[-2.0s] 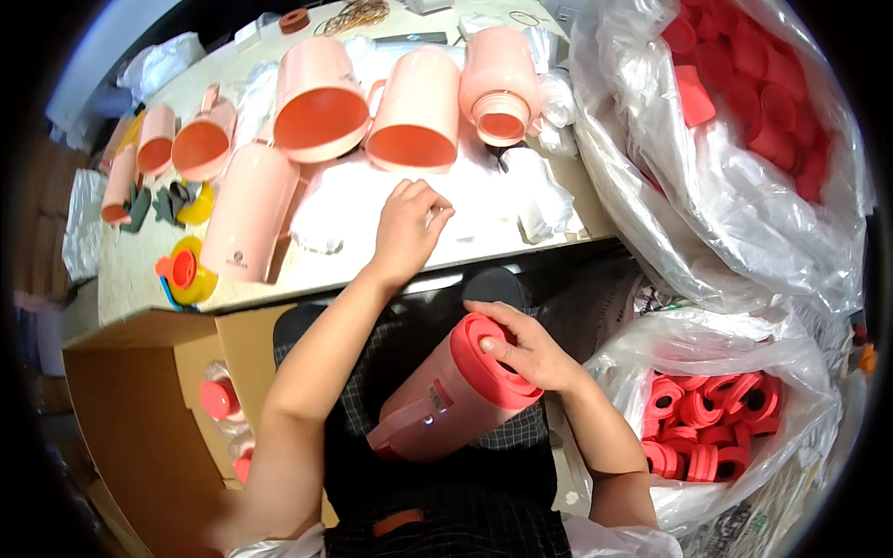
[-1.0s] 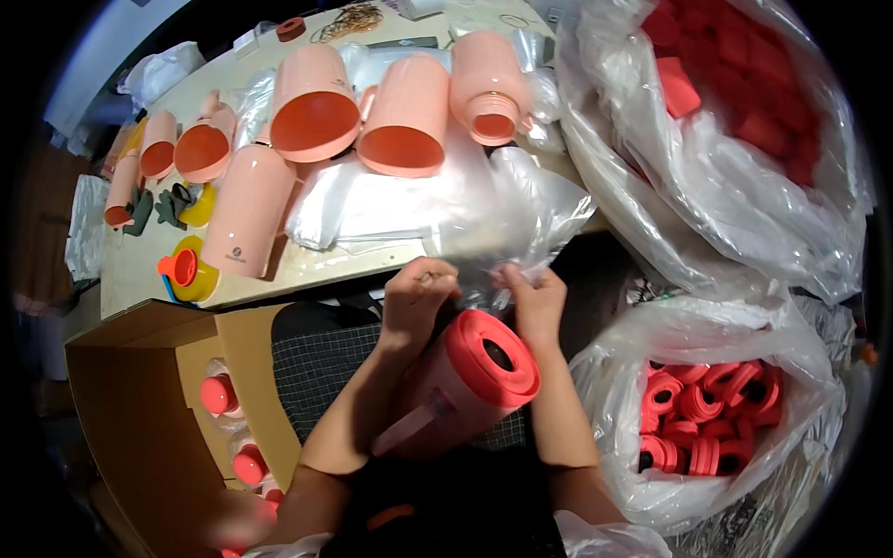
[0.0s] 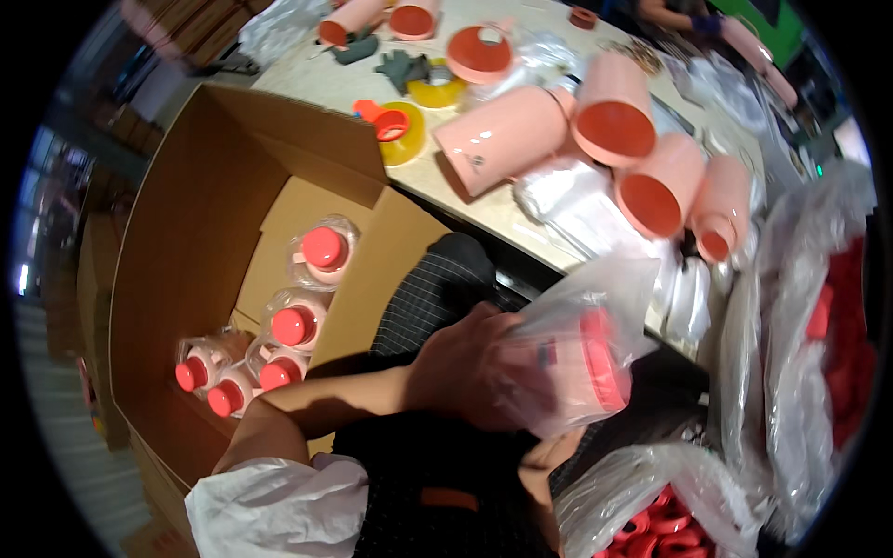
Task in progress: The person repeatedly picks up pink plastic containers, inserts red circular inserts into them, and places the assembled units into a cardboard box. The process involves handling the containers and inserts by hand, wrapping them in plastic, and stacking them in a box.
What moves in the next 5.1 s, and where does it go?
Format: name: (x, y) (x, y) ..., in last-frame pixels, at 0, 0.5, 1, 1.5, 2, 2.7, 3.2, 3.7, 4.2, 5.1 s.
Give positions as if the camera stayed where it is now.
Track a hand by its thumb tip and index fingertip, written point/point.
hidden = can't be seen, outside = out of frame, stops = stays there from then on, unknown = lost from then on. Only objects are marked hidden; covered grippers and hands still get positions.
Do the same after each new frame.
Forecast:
pink plastic jug: (547, 374) (260, 280) (251, 351) hidden hidden (244, 331) stops
pink plastic jug: (505, 137) (505, 137) (505, 137) (494, 134) (456, 179) (517, 325) (563, 420) (564, 398) (526, 378) (548, 417)
red cup-shaped cap: (825, 309) (825, 309) (825, 309) (825, 309) (816, 297) (605, 355) hidden hidden hidden hidden
red circular insert: hidden hidden hidden hidden hidden hidden hidden hidden (601, 426) (609, 410)
clear plastic bag: (572, 342) (251, 264) (255, 341) hidden hidden hidden hidden hidden hidden hidden
left hand: (519, 378)/(527, 326) (246, 327)/(248, 326) (254, 374)/(254, 372) (455, 174)/(443, 160) (388, 181)/(399, 171) (426, 351)/(439, 323) (522, 404)/(529, 380) (525, 400)/(538, 353) (468, 357)/(480, 348) (487, 418)/(514, 398)
right hand: (552, 424)/(571, 401) (342, 416)/(320, 363) (469, 349)/(467, 334) (719, 352)/(740, 341) (801, 305)/(826, 315) (625, 334)/(592, 322) (603, 464)/(614, 452) (644, 515)/(668, 509) (565, 434)/(594, 420) (583, 451)/(614, 403)

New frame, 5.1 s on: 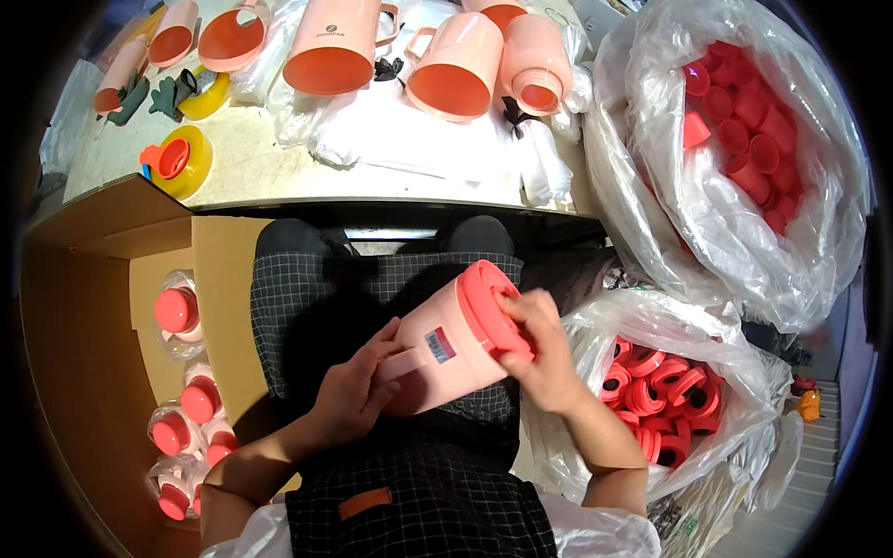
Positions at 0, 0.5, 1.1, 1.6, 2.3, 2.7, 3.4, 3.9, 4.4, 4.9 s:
pink plastic jug: (444, 346) (430, 347) (414, 319) (445, 341) (430, 326) (430, 326) (353, 306) (170, 366) (158, 392) (158, 392)
pink plastic jug: (335, 42) (335, 42) (335, 42) (335, 42) (335, 42) (335, 42) (335, 42) (335, 42) (341, 31) (206, 215)
red cup-shaped cap: hidden hidden hidden hidden hidden hidden (347, 405) (157, 363) (153, 397) (153, 397)
red circular insert: (495, 310) (501, 323) (479, 286) (496, 313) (474, 298) (474, 298) (366, 234) hidden hidden hidden
clear plastic bag: hidden hidden hidden hidden (466, 138) (491, 174) (360, 281) (176, 368) hidden hidden
left hand: (388, 379)/(399, 347) (385, 350)/(388, 317) (391, 369)/(390, 317) (433, 363)/(445, 341) (449, 110)/(457, 129) (455, 179)/(453, 202) (312, 381)/(296, 353) (188, 395)/(199, 402) (223, 341)/(196, 316) (171, 272)/(172, 254)
right hand: (494, 363)/(498, 300) (496, 353)/(489, 279) (457, 305)/(474, 277) (497, 292)/(498, 255) (475, 204)/(475, 207) (493, 222)/(496, 210) (375, 399)/(376, 348) (301, 395)/(275, 364) (366, 60)/(365, 39) (685, 119)/(711, 130)

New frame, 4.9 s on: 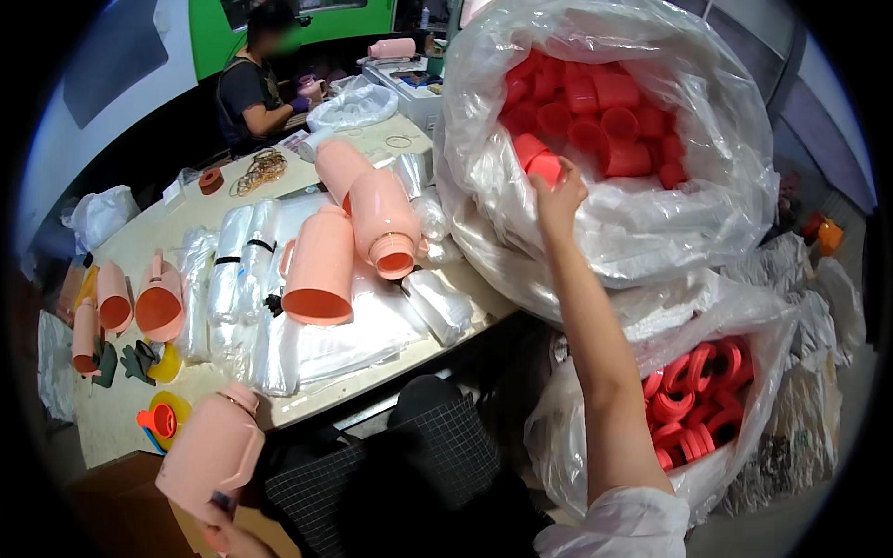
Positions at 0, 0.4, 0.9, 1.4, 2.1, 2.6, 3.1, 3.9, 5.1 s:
pink plastic jug: (212, 453) (316, 421) (349, 473) (423, 496) (425, 489) (422, 505) (423, 502) (410, 475) (413, 482)
red cup-shaped cap: (546, 169) (485, 277) (441, 427) (420, 478) (388, 545) (386, 549) (385, 553) (376, 534) hidden
red circular insert: hidden hidden hidden hidden (602, 405) (459, 463) (458, 446) (441, 435) (440, 448)
left hand: (204, 502)/(199, 488) (245, 463)/(253, 444) (292, 516)/(286, 496) (416, 502)/(419, 478) (372, 507)/(378, 488) (384, 518)/(383, 500) (446, 545)/(426, 520) (359, 412)/(362, 413) (367, 420)/(362, 404)
right hand: (534, 172)/(564, 159) (515, 263)/(494, 253) (443, 397)/(423, 414) (592, 410)/(589, 410) (602, 424)/(606, 398) (466, 515)/(450, 470) (448, 472)/(451, 445) (435, 415)/(428, 389) (492, 379)/(485, 385)

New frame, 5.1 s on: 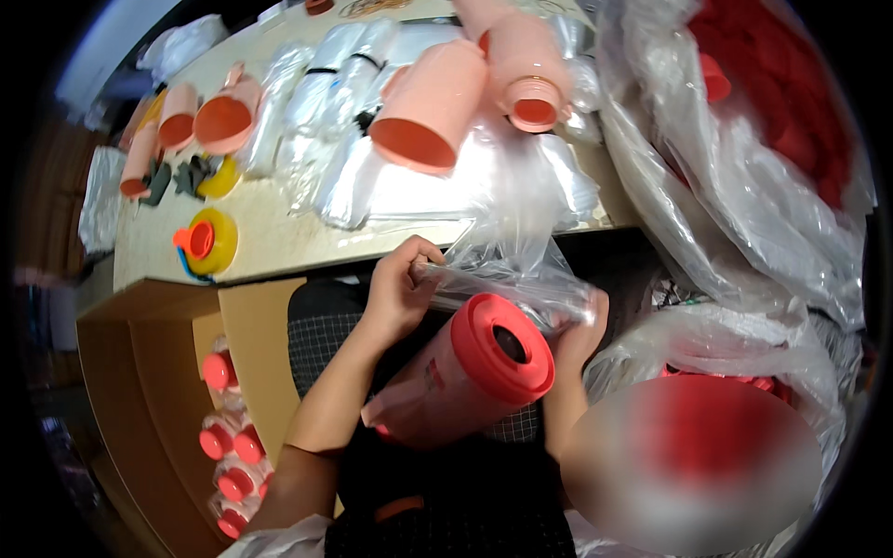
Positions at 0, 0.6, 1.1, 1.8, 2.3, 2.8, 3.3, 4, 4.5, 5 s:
pink plastic jug: (458, 377) (211, 368) (280, 386) (260, 389) (236, 393) stops
pink plastic jug: (428, 107) (428, 107) (428, 107) (378, 269) (386, 286) (431, 382) (363, 359) (447, 369) (427, 370) (423, 366)
red cup-shaped cap: hidden (283, 457) (285, 394) (262, 395) (234, 395) stops
red cup-shaped cap: (713, 80) (713, 80) (713, 80) (713, 80) (715, 93) (461, 443) (440, 424) hidden hidden hidden
red circular insert: (504, 347) (166, 297) hidden hidden hidden hidden hidden hidden hidden hidden
red circular insert: hidden hidden hidden hidden hidden hidden hidden (733, 390) (718, 384) (566, 371)
clear plastic bag: (509, 258) (201, 359) (275, 378) hidden hidden hidden hidden hidden hidden hidden
left hand: (435, 286)/(436, 265) (176, 427)/(176, 409) (222, 322)/(214, 320) (353, 333)/(356, 315) (292, 301)/(309, 288) (361, 348)/(374, 350) (306, 366)/(281, 358) (386, 369)/(390, 338) (361, 372)/(369, 346) (353, 380)/(358, 349)
right hand: (588, 292)/(578, 295) (341, 494)/(291, 448) (422, 373)/(416, 351) (493, 219)/(498, 185) (708, 85)/(727, 99) (510, 458)/(478, 396) (481, 410)/(484, 372) (707, 395)/(732, 390) (722, 399)/(716, 383) (507, 377)/(541, 348)

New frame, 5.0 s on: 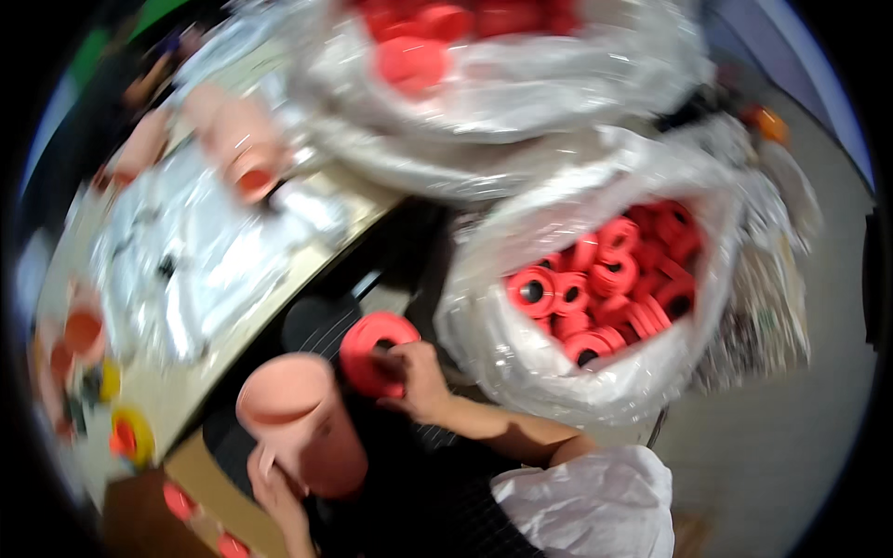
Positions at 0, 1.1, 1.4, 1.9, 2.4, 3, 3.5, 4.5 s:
pink plastic jug: (303, 424) (306, 450) (305, 415) (300, 396) (300, 396) (300, 396) (273, 448) hidden
red circular insert: (380, 354) (255, 433) (280, 375) (269, 348) (269, 348) (269, 348) (224, 425) hidden
clear plastic bag: hidden hidden hidden (255, 242) (258, 267) (322, 289) (283, 404) hidden
left hand: (269, 467)/(263, 444) (325, 469)/(300, 440) (258, 336)/(255, 337) (259, 261)/(272, 270) (271, 301)/(288, 306) (257, 329)/(258, 326) (320, 499)/(272, 488) (167, 492)/(150, 494)
right hand: (379, 388)/(384, 348) (344, 421)/(321, 379) (326, 355)/(305, 325) (283, 282)/(289, 277) (293, 308)/(294, 302) (389, 254)/(392, 249) (363, 468)/(348, 442) (380, 91)/(397, 62)

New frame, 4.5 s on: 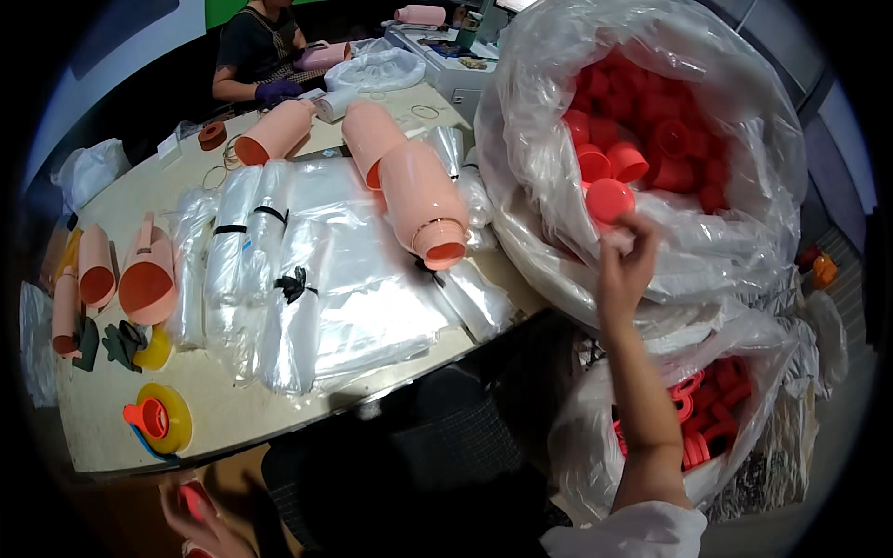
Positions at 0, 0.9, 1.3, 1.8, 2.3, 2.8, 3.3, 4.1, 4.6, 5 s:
pink plastic jug: (148, 276) (315, 403) (316, 441) (424, 492) (425, 483) (452, 511) (455, 508) (447, 491) (447, 491) (424, 476)
red cup-shaped cap: (608, 201) (412, 383) (459, 456) hidden hidden hidden hidden hidden hidden hidden
red circular insert: hidden hidden hidden hidden (651, 429) (484, 483) (489, 467) (478, 461) (478, 461) (444, 448)
clear plastic bag: hidden hidden hidden hidden hidden hidden hidden (390, 313) (445, 377) (429, 457)
left hand: (189, 493)/(160, 482) (226, 446)/(236, 429) (253, 523)/(260, 510) (448, 507)/(439, 479) (389, 510)/(387, 490) (409, 529)/(404, 507) (447, 551)/(434, 525) (368, 296)/(373, 307) (396, 403)/(395, 395) (373, 520)/(343, 489)
right hand: (604, 237)/(624, 217) (432, 404)/(416, 334) (481, 442)/(445, 430) (621, 402)/(639, 403) (652, 426)/(657, 412) (502, 535)/(482, 491) (490, 492)/(485, 464) (459, 392)/(462, 391) (504, 362)/(505, 365) (467, 501)/(460, 482)

